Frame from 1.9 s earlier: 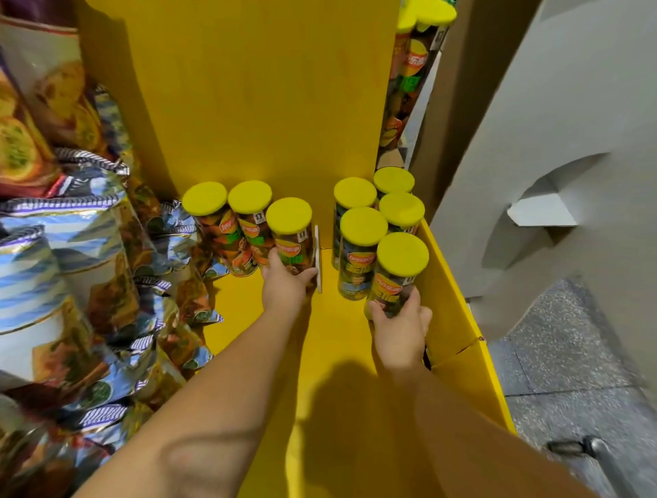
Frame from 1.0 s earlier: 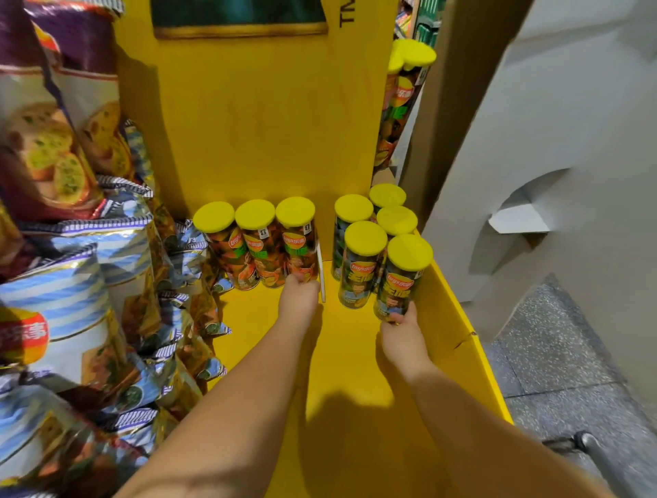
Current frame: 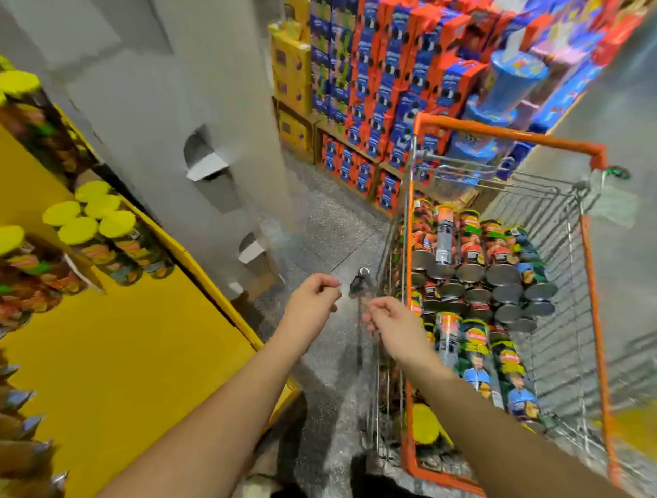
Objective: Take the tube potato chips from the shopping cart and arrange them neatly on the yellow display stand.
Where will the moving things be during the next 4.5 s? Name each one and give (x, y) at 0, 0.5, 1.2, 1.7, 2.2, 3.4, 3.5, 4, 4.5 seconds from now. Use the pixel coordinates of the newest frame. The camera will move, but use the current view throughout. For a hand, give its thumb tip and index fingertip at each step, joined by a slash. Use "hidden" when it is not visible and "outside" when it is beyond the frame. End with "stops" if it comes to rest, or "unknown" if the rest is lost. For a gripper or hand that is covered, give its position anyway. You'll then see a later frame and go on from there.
green chip tube with yellow lid: (415, 306) (415, 306) (419, 321) (446, 320) (309, 268) (120, 292) (112, 286) (113, 266) (110, 267)
green chip tube with yellow lid: (476, 359) (476, 359) (476, 365) (492, 344) (357, 264) (147, 281) (146, 277) (148, 264) (143, 260)
left hand: (338, 291)/(342, 287) (454, 338)/(447, 337) (429, 353)/(403, 324) (465, 360)/(435, 341) (335, 307)/(302, 261) (145, 307)/(118, 298) (139, 298)/(112, 289) (135, 279)/(104, 269) (135, 290)/(105, 284)
right hand: (372, 307)/(363, 308) (486, 350)/(484, 348) (469, 362)/(494, 363) (484, 340)/(502, 341) (348, 285)/(373, 247) (142, 308)/(159, 281) (141, 303)/(160, 277) (150, 284)/(170, 257) (155, 288)/(172, 261)

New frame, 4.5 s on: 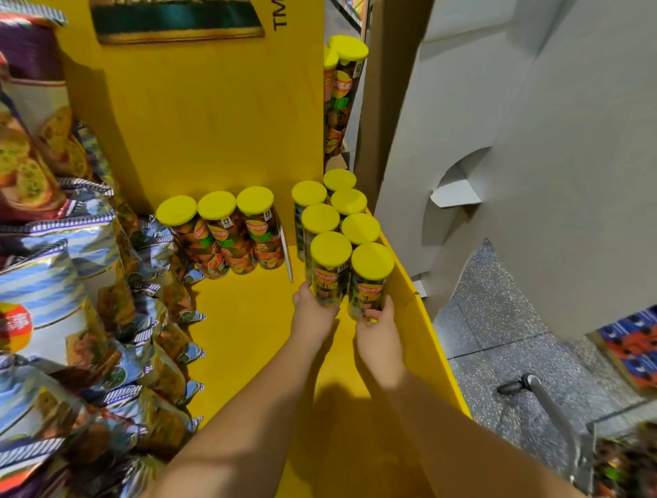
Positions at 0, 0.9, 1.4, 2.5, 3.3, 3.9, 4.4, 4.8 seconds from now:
green chip tube with yellow lid: outside outside outside outside outside (344, 407) (289, 301) (291, 271)
green chip tube with yellow lid: outside outside outside outside outside (424, 428) (357, 335) (344, 312)
left hand: (338, 306)/(310, 281) outside outside outside outside (375, 442)/(337, 381) (310, 324)/(284, 298) (309, 289)/(285, 266)
right hand: (362, 318)/(388, 292) outside outside outside outside (394, 469)/(415, 401) (338, 364)/(355, 327) (329, 341)/(361, 309)

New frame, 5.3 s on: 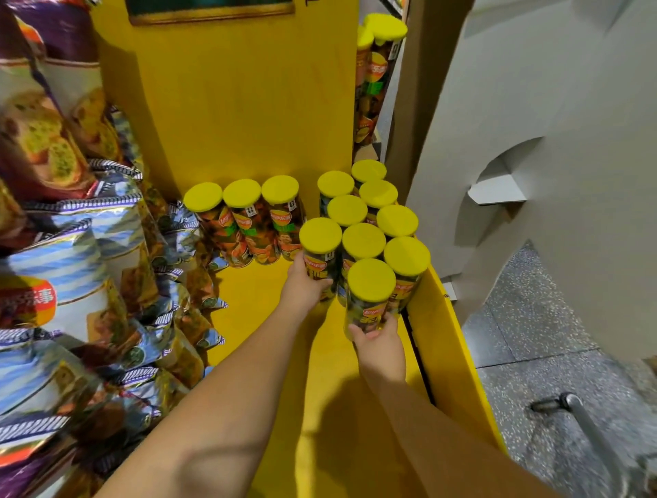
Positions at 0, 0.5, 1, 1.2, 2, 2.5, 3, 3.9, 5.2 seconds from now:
red chip tube with yellow lid: outside outside outside outside outside outside outside outside (258, 317)
red chip tube with yellow lid: outside outside outside outside outside outside outside hidden (294, 325)
left hand: (335, 279)/(311, 250) (332, 291)/(304, 263) (336, 341)/(331, 326) (415, 374)/(416, 360) outside outside outside outside (278, 345)/(244, 324)
right hand: (352, 324)/(382, 310) (360, 325)/(383, 310) (383, 368)/(388, 349) (451, 420)/(439, 418) outside outside outside unknown

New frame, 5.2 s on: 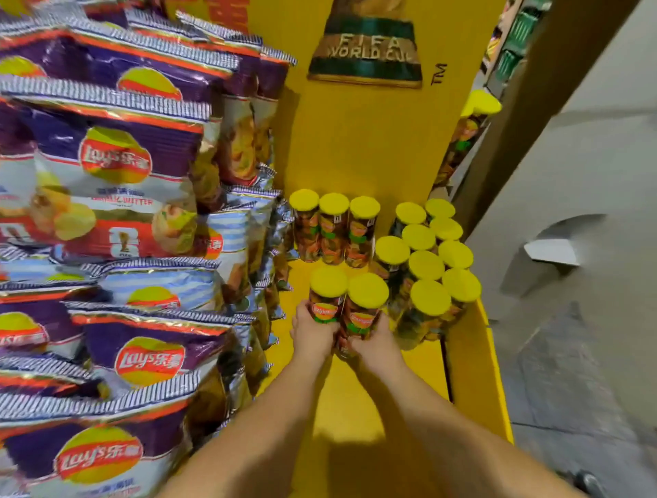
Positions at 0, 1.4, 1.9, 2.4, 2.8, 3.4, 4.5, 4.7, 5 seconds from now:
red chip tube with yellow lid: (325, 303) (299, 243) stops
red chip tube with yellow lid: (360, 313) (328, 247) stops
green chip tube with yellow lid: outside outside outside outside outside outside outside (581, 466) (390, 341)
green chip tube with yellow lid: outside outside outside outside outside outside outside outside (493, 411)
left hand: (342, 327)/(316, 305) (319, 284)/(306, 273) (380, 372)/(378, 355) outside outside outside outside (628, 391)/(568, 369) (429, 303)/(374, 266)
right hand: (342, 340)/(365, 313) (323, 282)/(341, 268) (410, 419)/(409, 405) outside outside outside outside outside (524, 393)/(510, 309)

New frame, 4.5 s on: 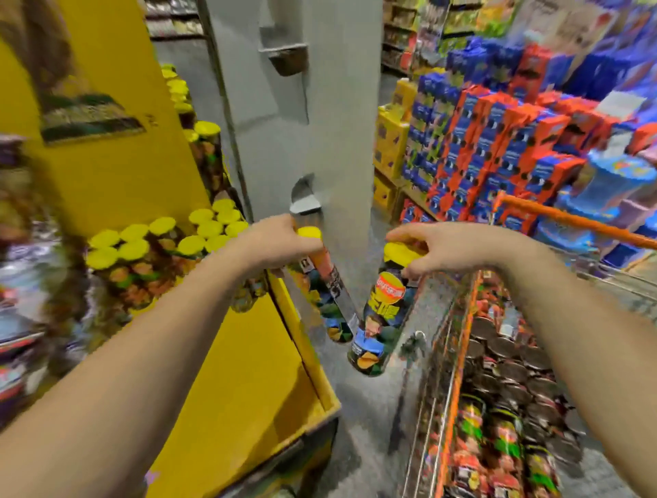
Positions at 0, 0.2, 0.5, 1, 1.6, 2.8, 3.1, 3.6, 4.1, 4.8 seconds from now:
green chip tube with yellow lid: (323, 287) (244, 277) (182, 289) (200, 287) (205, 275) hidden hidden hidden hidden (202, 270)
green chip tube with yellow lid: (383, 310) (302, 294) (237, 288) (245, 280) (253, 277) hidden hidden hidden hidden (262, 273)
green chip tube with yellow lid: outside outside outside outside outside outside outside outside outside (408, 319)
green chip tube with yellow lid: outside outside outside outside outside outside outside outside outside (477, 346)
left hand: (322, 243)/(301, 244) (240, 237)/(220, 241) (186, 253)/(153, 251) (206, 260)/(177, 256) (205, 260)/(184, 263) (538, 404)/(534, 412) outside outside outside/(566, 483) (424, 273)/(384, 266)
right hand: (399, 273)/(383, 235) (313, 261)/(300, 226) (239, 269)/(230, 236) (251, 282)/(235, 250) (260, 274)/(249, 252) (571, 429)/(563, 433) outside outside outside (488, 299)/(489, 273)

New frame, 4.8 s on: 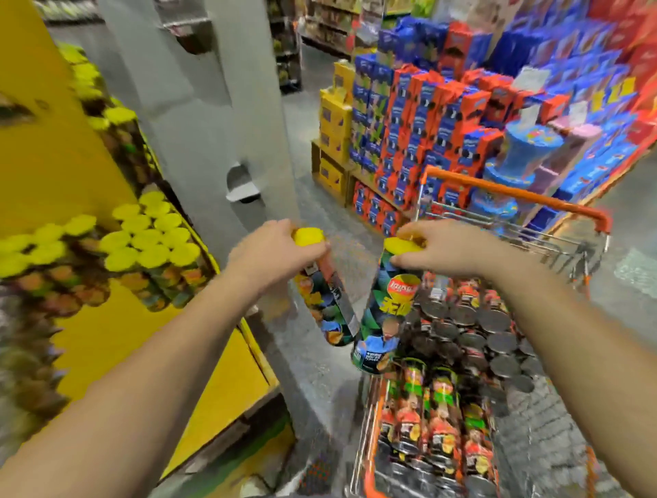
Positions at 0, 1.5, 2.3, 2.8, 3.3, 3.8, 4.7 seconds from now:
green chip tube with yellow lid: (324, 290) (145, 294) (147, 291) (147, 291) hidden hidden hidden
green chip tube with yellow lid: (387, 306) (172, 287) (182, 294) stops
red chip tube with yellow lid: (471, 290) (471, 290) (471, 290) (471, 290) (471, 290) (473, 288) (450, 241)
red chip tube with yellow lid: (498, 300) (498, 300) (498, 300) (498, 300) (498, 300) (499, 298) (478, 264)
left hand: (331, 242)/(299, 241) (133, 274)/(120, 292) (108, 271)/(113, 283) (343, 246)/(342, 253) (473, 311)/(465, 313) (478, 287)/(467, 306) (451, 274)/(446, 274)
right hand: (388, 261)/(395, 238) (153, 284)/(178, 259) (185, 272)/(186, 278) (364, 275)/(358, 283) (507, 309)/(514, 318) (497, 301)/(514, 310) (469, 296)/(460, 295)

